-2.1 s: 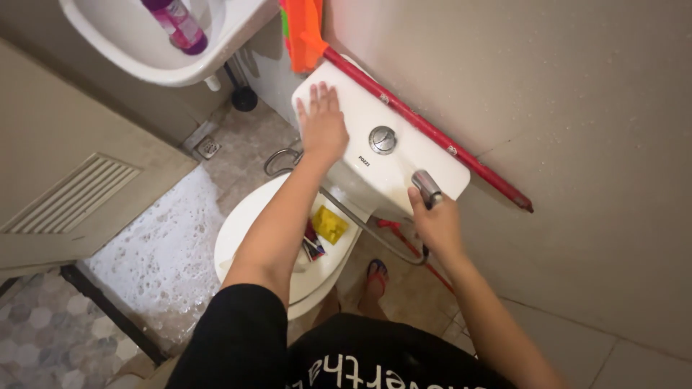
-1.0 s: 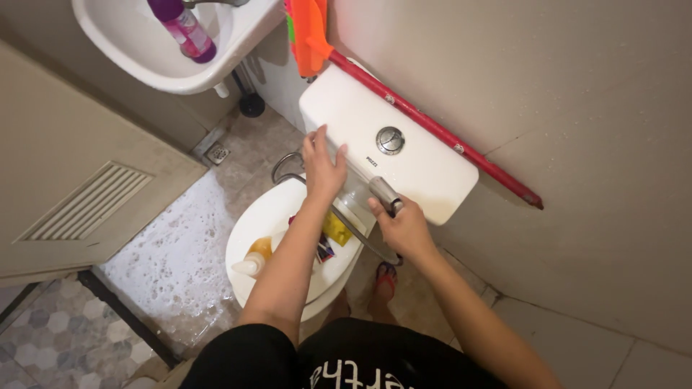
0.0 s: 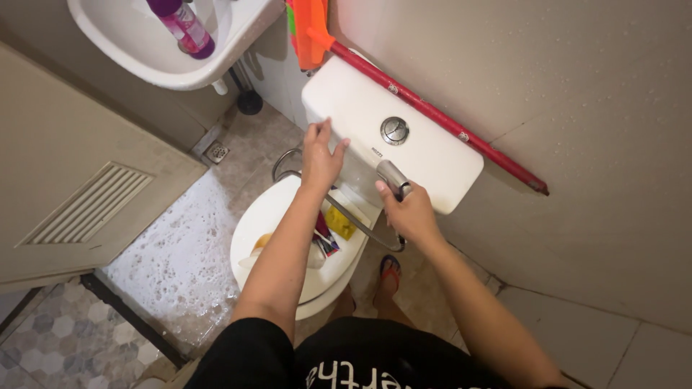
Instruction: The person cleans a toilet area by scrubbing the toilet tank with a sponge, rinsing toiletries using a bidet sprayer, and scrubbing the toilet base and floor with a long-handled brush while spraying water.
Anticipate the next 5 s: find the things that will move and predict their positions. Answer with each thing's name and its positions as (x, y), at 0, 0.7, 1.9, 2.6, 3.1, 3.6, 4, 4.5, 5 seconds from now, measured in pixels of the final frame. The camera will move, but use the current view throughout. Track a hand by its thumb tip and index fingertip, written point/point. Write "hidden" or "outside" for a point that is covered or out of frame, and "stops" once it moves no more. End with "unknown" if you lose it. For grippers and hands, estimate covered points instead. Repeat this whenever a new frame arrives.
chrome bidet sprayer: (394, 179) (393, 183) (415, 191) (412, 206) (384, 202) (377, 215) (375, 220) (381, 225) (359, 246)
left hand: (347, 141)/(330, 118) (337, 138)/(314, 112) (364, 151)/(352, 126) (355, 206)/(351, 196) (339, 200)/(341, 195) (341, 214)/(337, 204) (346, 212)/(346, 210) (351, 235)/(345, 231) (350, 249)/(345, 250)
right hand: (379, 185)/(388, 200) (377, 190)/(386, 203) (399, 197)/(404, 210) (401, 210)/(403, 221) (371, 208)/(382, 211) (366, 220)/(382, 223) (365, 226)/(377, 225) (371, 232)/(385, 230) (354, 253)/(363, 246)

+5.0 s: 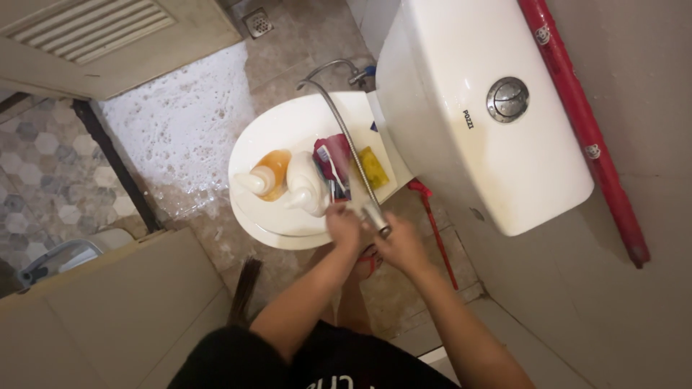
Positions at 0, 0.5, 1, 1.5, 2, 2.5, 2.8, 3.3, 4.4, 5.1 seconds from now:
chrome bidet sprayer: (375, 219) (357, 230) (355, 161) (341, 158) (345, 84) (398, 92) (392, 145) (450, 157) (340, 164) (288, 225)
white pump bottle: (305, 185) (285, 201) (234, 161) (259, 105) (269, 98) (285, 84) (311, 32) outside (577, 18) (577, 18)
amber pump bottle: (268, 176) (268, 176) (268, 176) (268, 176) (268, 176) (268, 176) (268, 176) (268, 176) (268, 176) (195, 215)
left hand: (351, 210)/(344, 206) (315, 197)/(303, 194) (292, 136)/(280, 127) (279, 75)/(267, 71) (254, 84)/(246, 59) (258, 34)/(266, 25) (272, 9)/outside outside (202, 108)/(183, 78) (258, 180)/(244, 175)
right hand: (367, 226)/(379, 222) (346, 242)/(357, 233) (335, 170)/(346, 155) (327, 171)/(342, 166) (322, 104)/(337, 125) (375, 105)/(382, 133) (376, 149)/(387, 172) (428, 156)/(420, 175) (323, 185)/(344, 179) (284, 248)/(306, 228)

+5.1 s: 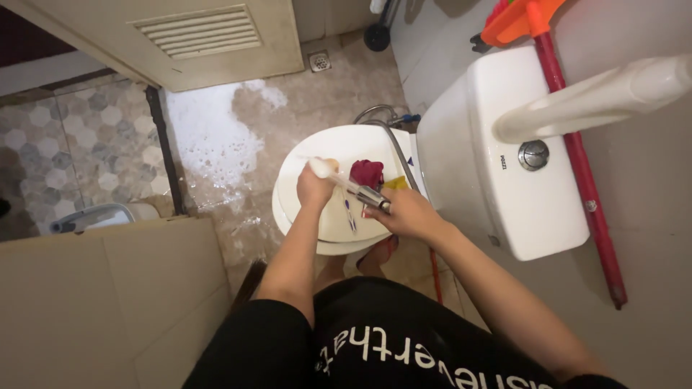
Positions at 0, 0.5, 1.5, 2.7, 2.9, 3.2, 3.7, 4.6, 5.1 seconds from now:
chrome bidet sprayer: (372, 199) (399, 157) (444, 154) (466, 174) (450, 178) (422, 201) (419, 206) (373, 172) (329, 144)
amber pump bottle: (325, 169) (355, 150) (368, 119) (594, 77) (541, 83) stops
dark red cloth: (367, 173) (367, 173) (367, 173) (367, 173) (367, 173) (367, 173) (378, 169) (327, 153) (303, 115)
left hand: (338, 170)/(325, 164) (358, 171)/(352, 147) (330, 101)/(330, 102) (615, 78)/(608, 20) (473, 72)/(462, 47) (366, 154)/(366, 148) (378, 187)/(357, 163) (308, 132)/(319, 135) (305, 97)/(310, 104)
right hand: (367, 213)/(381, 205) (385, 166)/(396, 178) (432, 156)/(435, 176) (452, 174)/(455, 187) (440, 180)/(447, 190) (418, 207)/(430, 206) (414, 211)/(427, 214) (367, 182)/(381, 178) (323, 155)/(340, 152)

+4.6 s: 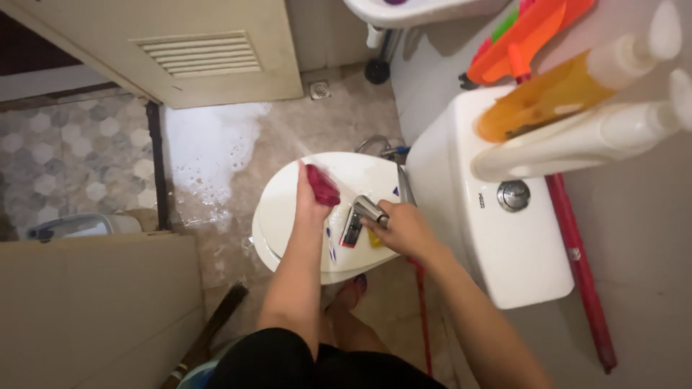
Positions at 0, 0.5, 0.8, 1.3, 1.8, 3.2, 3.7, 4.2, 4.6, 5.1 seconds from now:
chrome bidet sprayer: (370, 211) (324, 177) (311, 166) (386, 122) (433, 131) (373, 181) (373, 203) (382, 169) (433, 122) (449, 116)
dark red cloth: (322, 186) (300, 144) (296, 128) (349, 67) outside hidden hidden hidden outside outside
black and red toothpaste tube: (353, 228) (353, 228) (353, 228) (353, 228) (353, 228) (353, 228) (342, 221) (359, 140) (438, 3) outside
left hand: (306, 162)/(317, 166) (307, 126)/(311, 134) (296, 109)/(303, 114) (370, 51)/(365, 58) outside (369, 157)/(369, 158) (341, 198)/(348, 198) (359, 140)/(357, 140) (436, 18)/(428, 23) outside
right hand: (363, 221)/(379, 217) (316, 188)/(335, 186) (300, 179)/(322, 177) (370, 121)/(388, 130) (420, 124)/(429, 132) (368, 187)/(378, 190) (372, 211)/(378, 208) (372, 172)/(384, 174) (416, 114)/(423, 121) (434, 106)/(432, 123)

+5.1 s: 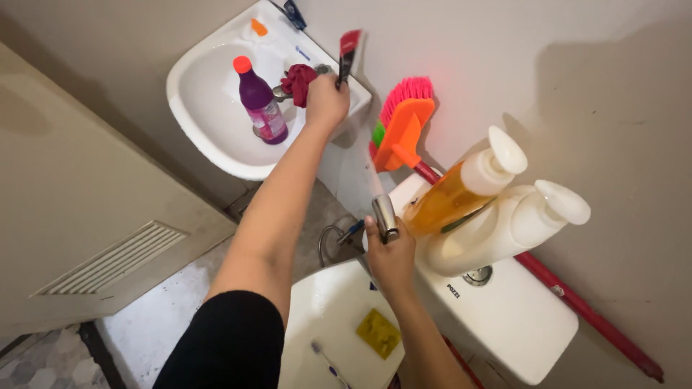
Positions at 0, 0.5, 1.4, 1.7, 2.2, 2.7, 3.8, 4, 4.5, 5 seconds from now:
chrome bidet sprayer: (385, 217) (368, 233) (328, 332) (330, 332) (357, 256) (378, 255) (378, 264) (383, 277) (426, 308) (419, 311)
black and red toothpaste tube: (347, 57) (324, 79) hidden hidden (334, 75) (334, 75) (334, 75) (334, 75) hidden hidden
white and purple toothbrush: (330, 366) (330, 366) (330, 366) (302, 360) (301, 235) (369, 102) (343, 78) (343, 78) hidden hidden
yellow and green sponge: (378, 333) (378, 333) (378, 333) (378, 333) (378, 333) (378, 333) (378, 333) (378, 333) (378, 333) (403, 309)
left hand: (344, 80)/(341, 85) (327, 114)/(321, 111) (318, 355)/(307, 360) (312, 349)/(309, 352) (306, 221)/(305, 221) (371, 113)/(363, 112) (360, 151)/(361, 146) (366, 190)/(368, 188) (358, 297)/(359, 290) (393, 315)/(393, 302)
right hand: (368, 219)/(375, 229) (351, 235)/(363, 244) (325, 344)/(342, 339) (325, 344)/(342, 337) (340, 262)/(351, 258) (364, 254)/(370, 260) (362, 262)/(371, 275) (365, 277)/(374, 287) (433, 317)/(435, 311) (422, 320)/(429, 314)

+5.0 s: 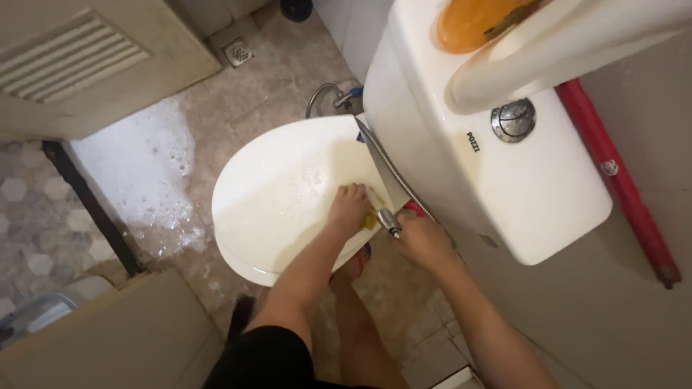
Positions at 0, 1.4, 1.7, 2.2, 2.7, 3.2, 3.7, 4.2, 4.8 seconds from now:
chrome bidet sprayer: (389, 223) (331, 218) (315, 226) (274, 249) (245, 247) (289, 241) (383, 232) (355, 240) (314, 249)
yellow and green sponge: (370, 219) (320, 236) (320, 236) (320, 236) (320, 236) (334, 236) (347, 235) (308, 205) (272, 173)
small dark blue scrap: (360, 137) (300, 156) (265, 179) (247, 204) (211, 195) (170, 185) stops
left hand: (362, 217)/(364, 203) (293, 157)/(297, 157) (262, 184)/(253, 178) (239, 208)/(240, 204) (226, 202)/(224, 197) (257, 199)/(257, 197) (355, 231)/(358, 207) (297, 184)/(319, 181) (260, 149)/(275, 151)
right hand: (391, 233)/(400, 228) (325, 230)/(339, 220) (308, 236)/(322, 223) (270, 263)/(292, 253) (236, 261)/(261, 253) (286, 250)/(306, 243) (372, 243)/(389, 240) (345, 255)/(367, 249) (300, 266)/(331, 261)

